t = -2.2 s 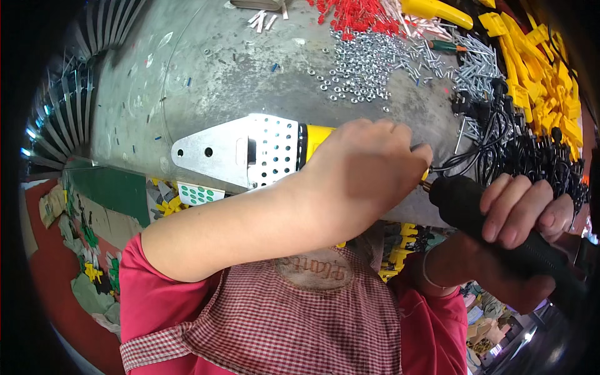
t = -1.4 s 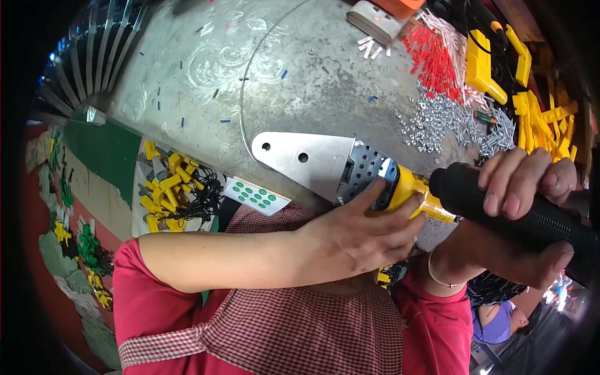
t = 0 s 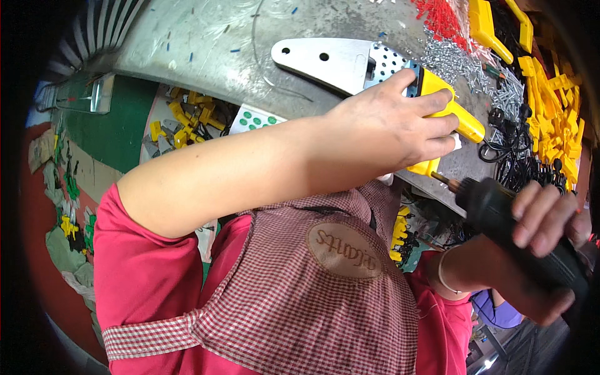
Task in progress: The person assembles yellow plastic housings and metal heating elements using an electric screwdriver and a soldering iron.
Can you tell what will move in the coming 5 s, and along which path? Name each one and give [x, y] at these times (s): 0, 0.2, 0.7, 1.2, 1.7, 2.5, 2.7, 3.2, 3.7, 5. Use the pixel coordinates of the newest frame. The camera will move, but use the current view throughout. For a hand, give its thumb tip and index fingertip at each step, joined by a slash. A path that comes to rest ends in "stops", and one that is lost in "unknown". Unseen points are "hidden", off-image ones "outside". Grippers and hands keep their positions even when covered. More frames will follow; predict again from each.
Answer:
dark green electric screwdriver: [520, 239] [510, 227] [528, 252] [503, 178] [495, 166] [484, 194] stops
assembled yellow pipe welder with cord: [411, 82] [413, 83] [396, 111] [395, 122] [391, 123] [388, 118] [386, 118] [384, 114] [386, 121] [390, 116]
left hand: [404, 155]/[451, 144] [417, 159]/[442, 143] [402, 186]/[434, 166] [379, 140]/[401, 81] [373, 142]/[397, 86] [378, 142]/[400, 81] [376, 142]/[396, 81] [378, 138]/[397, 79] [394, 54]/[406, 47] [357, 134]/[364, 124]
right hand: [545, 319]/[576, 240] [520, 325]/[555, 228] [562, 315]/[583, 243] [540, 201]/[536, 173] [534, 188]/[527, 163] [524, 217]/[521, 188] [523, 217]/[519, 189] [521, 213]/[518, 185] [524, 212]/[520, 181] [522, 212]/[516, 186]

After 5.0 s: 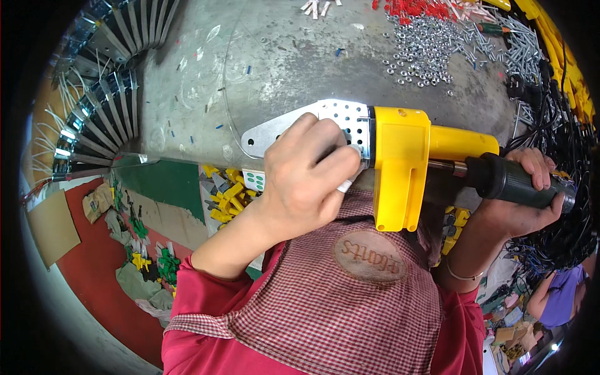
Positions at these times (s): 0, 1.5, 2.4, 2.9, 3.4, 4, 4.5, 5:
dark green electric screwdriver: [514, 183] [520, 156] [521, 163] [523, 174] [575, 191] [582, 172] stops
assembled yellow pipe welder with cord: [375, 137] [371, 140] [374, 144] [373, 142] [368, 145] [349, 167] [203, 86] [201, 97]
left hand: [345, 166]/[343, 159] [357, 89]/[356, 75] [345, 141]/[347, 128] [345, 143]/[352, 125] [338, 188]/[326, 111] [313, 194]/[304, 157] [192, 104]/[176, 86] [184, 180]/[166, 162]
right hand: [561, 203]/[552, 169] [573, 170]/[561, 132] [570, 160]/[554, 135] [573, 169]/[559, 145] [579, 196]/[583, 180] [554, 68]/[561, 84] outside outside

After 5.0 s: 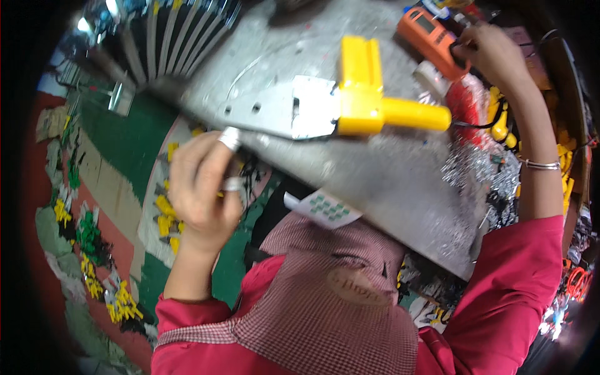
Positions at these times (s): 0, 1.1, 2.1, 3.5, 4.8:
assembled yellow pipe welder with cord: [339, 110] [339, 110] [300, 166] hidden hidden
metal heating element with white wires: hidden hidden hidden [119, 75] [438, 212]
left hand: [233, 168]/[237, 138] [296, 225]/[299, 211] [382, 163]/[388, 121] [208, 113]/[127, 91] [427, 217]/[445, 194]
right hand: [460, 46]/[466, 38] [339, 218]/[344, 212] [495, 60]/[491, 51] [429, 170]/[427, 157] [457, 227]/[458, 225]

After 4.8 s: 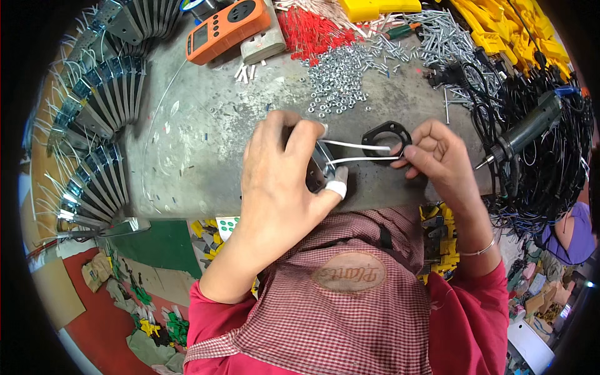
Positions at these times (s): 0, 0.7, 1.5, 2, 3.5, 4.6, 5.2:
metal heating element with white wires: [317, 164] [316, 173] [327, 184] stops
yellow plastic housing half: [370, 7] [370, 7] outside [280, 160] [326, 126] [325, 135] [332, 141]
black plastic ring gasket: [386, 141] [366, 154] [339, 170] [339, 170] [339, 170] hidden hidden
long silver screw: hidden hidden hidden hidden [406, 141] [364, 123] [385, 111]
left hand: [328, 173]/[315, 137] [347, 192]/[358, 144] [337, 215]/[287, 95] [235, 190]/[276, 110] [324, 181]/[305, 115] [339, 163]/[301, 104] [338, 156]/[307, 103]
right hand: [405, 147]/[410, 143] [371, 176]/[377, 162] [419, 23]/outside [452, 128]/[447, 119] [426, 97]/[408, 83] [410, 111]/[427, 84] [417, 116]/[445, 111]

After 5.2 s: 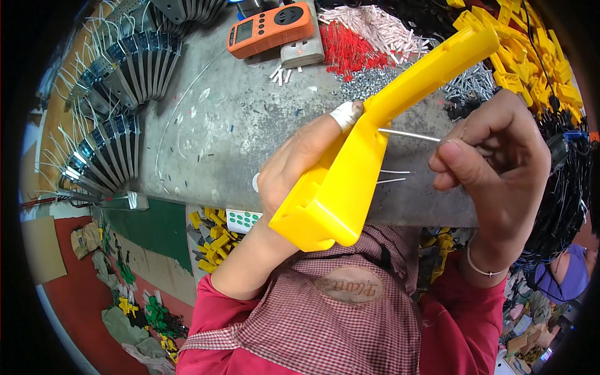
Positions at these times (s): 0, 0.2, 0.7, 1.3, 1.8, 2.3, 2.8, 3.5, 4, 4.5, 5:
dark green electric screwdriver: [557, 150] [557, 150] [557, 150] [557, 150] [557, 150] [557, 150] [557, 150] [545, 162] [505, 173] [491, 169] [483, 178]
metal heating element with white wires: [343, 194] [343, 194] [343, 194] [331, 185] [331, 183] [335, 185] [337, 185] [322, 190] [329, 182] [316, 183] [328, 191]
yellow plastic housing half: [356, 155] [369, 156] [393, 149] [396, 170] [394, 170] [389, 165] [384, 168] [390, 179] stops
long silver screw: [412, 135] [423, 152] [411, 121] hidden hidden hidden hidden hidden hidden hidden hidden
left hand: [359, 169]/[342, 116] [360, 165]/[348, 112] [369, 156]/[370, 103] [356, 214]/[353, 142] [359, 211]/[354, 149] [362, 216]/[356, 147] [361, 205]/[372, 135] [365, 214]/[412, 188] [372, 212]/[415, 164] [376, 215]/[412, 168] [299, 151]/[345, 107]
right hand: [440, 144]/[464, 142] [444, 163]/[467, 157] [431, 111]/[439, 101] [423, 194]/[417, 163] [419, 198]/[414, 164] [408, 199]/[409, 164] [385, 206]/[406, 177] [517, 164]/[551, 168] [542, 167]/[525, 141] [529, 171]/[511, 147] [524, 175]/[511, 150]

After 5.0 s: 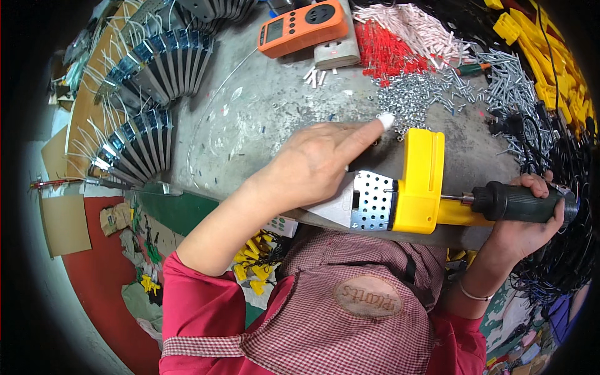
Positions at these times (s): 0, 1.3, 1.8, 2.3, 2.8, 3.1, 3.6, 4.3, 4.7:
left hand: [332, 156]/[381, 114] [371, 200]/[370, 190] [377, 195]/[374, 179] [376, 193]/[380, 177] [377, 196]/[380, 179] [377, 192]/[381, 179] [376, 194]/[375, 180] [374, 198]/[371, 188] [371, 180]/[375, 160]
right hand: [558, 203]/[548, 173] [562, 204]/[552, 182] [561, 203]/[550, 178] [561, 200]/[550, 178] [565, 203]/[552, 181] [563, 202]/[550, 177] [565, 206]/[553, 183] [569, 204]/[555, 184] [571, 217]/[560, 187]

